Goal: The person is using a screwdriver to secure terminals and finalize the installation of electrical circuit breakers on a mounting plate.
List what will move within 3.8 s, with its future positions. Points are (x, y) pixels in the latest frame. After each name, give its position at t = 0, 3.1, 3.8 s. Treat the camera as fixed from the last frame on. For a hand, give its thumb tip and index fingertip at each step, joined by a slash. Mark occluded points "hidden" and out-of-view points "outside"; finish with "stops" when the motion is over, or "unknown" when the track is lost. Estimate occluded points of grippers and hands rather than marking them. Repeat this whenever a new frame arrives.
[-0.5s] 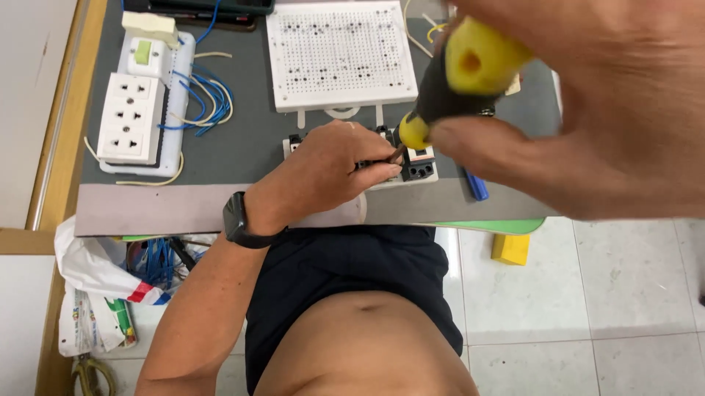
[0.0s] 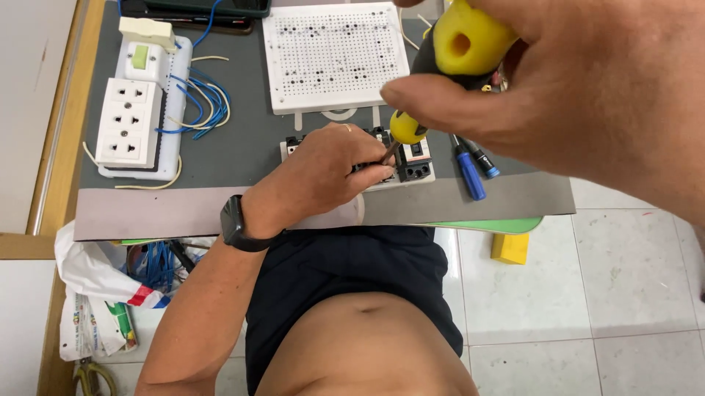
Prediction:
left hand: (391, 167)/(351, 174) (424, 168)/(423, 165) (412, 164)/(392, 171)

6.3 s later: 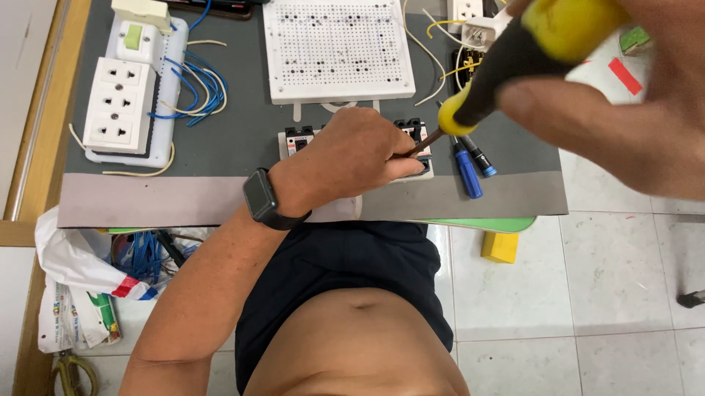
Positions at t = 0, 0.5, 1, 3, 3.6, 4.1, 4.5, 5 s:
large yellow and black screwdriver: hidden hidden (467, 90) hidden (500, 105) (484, 85) (468, 138) (490, 144)
left hand: (419, 161)/(383, 168) (414, 166)/(388, 174) (363, 188)/(389, 126) (363, 177)/(385, 119) stops

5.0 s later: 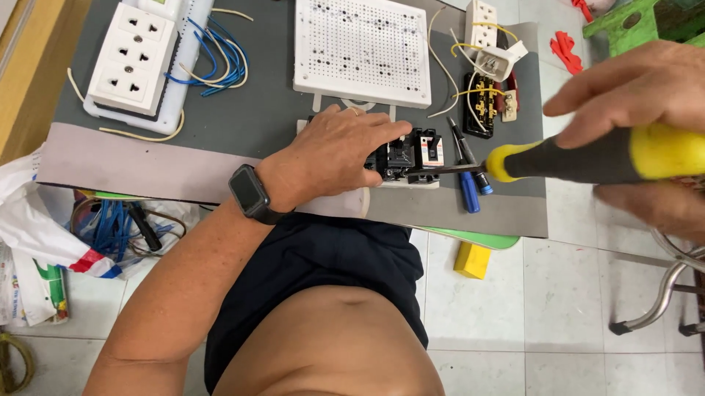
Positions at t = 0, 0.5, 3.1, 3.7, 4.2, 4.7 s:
large yellow and black screwdriver: (538, 161) (537, 127) (522, 120) (524, 127) (531, 108) (530, 122)
left hand: (376, 174)/(408, 127) (376, 176)/(407, 127) (375, 179)/(407, 126) (377, 179)/(407, 126) (377, 179)/(408, 124) (331, 192)/(344, 99)
right hand: (598, 189)/(562, 139) (602, 110)/(606, 45) (573, 78)/outside (583, 137)/(575, 14) (558, 38)/(617, 19) (592, 119)/(581, 31)

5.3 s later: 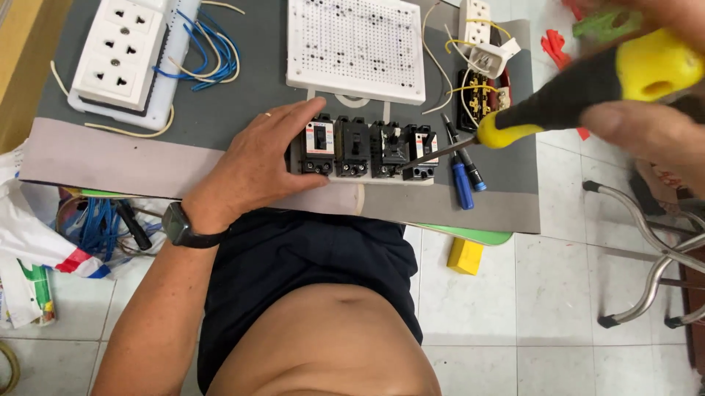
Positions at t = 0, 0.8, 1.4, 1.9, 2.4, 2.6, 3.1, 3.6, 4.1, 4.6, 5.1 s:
large yellow and black screwdriver: (524, 117) (522, 94) (529, 93) (539, 94) (534, 101) (539, 104) (597, 79) (525, 238) (142, 320) (146, 314) (151, 303)
blue-handled screwdriver: (459, 174) (459, 174) (459, 174) (459, 174) (459, 174) (459, 174) (459, 174) (459, 174) (460, 174) (474, 185) (420, 157)
left hand: (322, 182)/(324, 101) (321, 181)/(320, 99) (322, 184)/(322, 102) (329, 178)/(327, 95) (328, 178)/(326, 95) (326, 179)/(325, 96) (336, 180)/(328, 101) (400, 274)/(405, 197) (155, 320)/(146, 311) (307, 199)/(297, 167) (333, 181)/(329, 105)
right hand: (591, 114)/outside (554, 48)/(605, 12) (551, 63)/(605, 7) (575, 16)/(607, 19) (576, 60)/(624, 42) (591, 108)/outside (531, 18)/(646, 55) (450, 247)/(482, 163) (461, 198)/(470, 199) (529, 189)/(518, 176) (462, 140)/(446, 130)

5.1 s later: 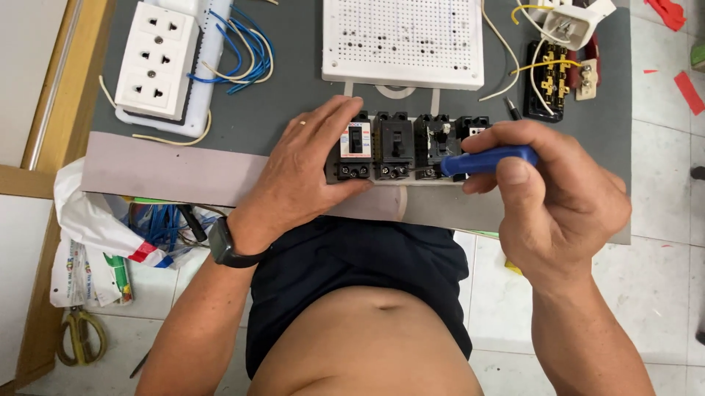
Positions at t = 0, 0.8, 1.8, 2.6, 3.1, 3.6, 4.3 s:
blue-handled screwdriver: (463, 164) (439, 166) (283, 85) stops
black precision screwdriver with blue cap: (514, 113) (514, 113) (497, 163) (515, 194) (472, 167) (471, 150) (432, 167)
left hand: (366, 185)/(358, 103) (386, 182)/(372, 109) (377, 161)/(362, 111) (369, 186)/(356, 105) (366, 188)/(356, 108) (367, 188)/(354, 108) (363, 188)/(349, 110)
right hand: (516, 151)/(496, 134) (472, 165)/(475, 114) (501, 190)/(510, 161) (574, 187)/(528, 182) (491, 154)/(475, 155) (428, 142)/(474, 145) (422, 166)/(394, 150)

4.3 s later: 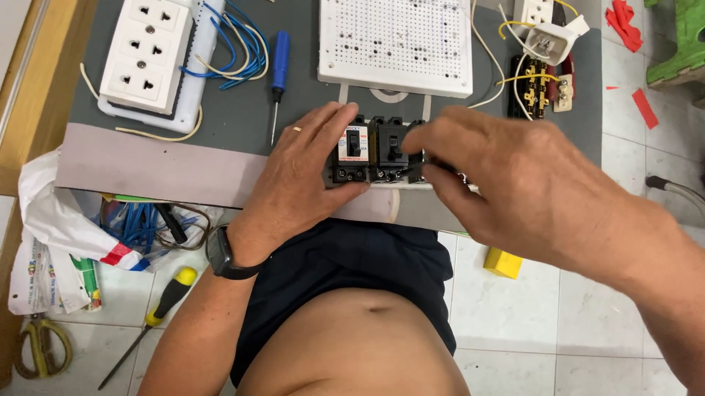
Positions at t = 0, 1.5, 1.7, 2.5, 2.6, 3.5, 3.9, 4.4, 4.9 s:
black precision screwdriver with blue cap: (438, 165) hidden (433, 160) hidden hidden (437, 149) (436, 141) (433, 149) (433, 157)
right hand: (434, 163)/(407, 147) (412, 157)/(402, 136) (402, 161)/(396, 103) (413, 140)/(423, 154) (424, 151)/(399, 143) (428, 148)/(394, 126) (437, 150)/(392, 125) (415, 141)/(402, 123) (428, 160)/(390, 112)

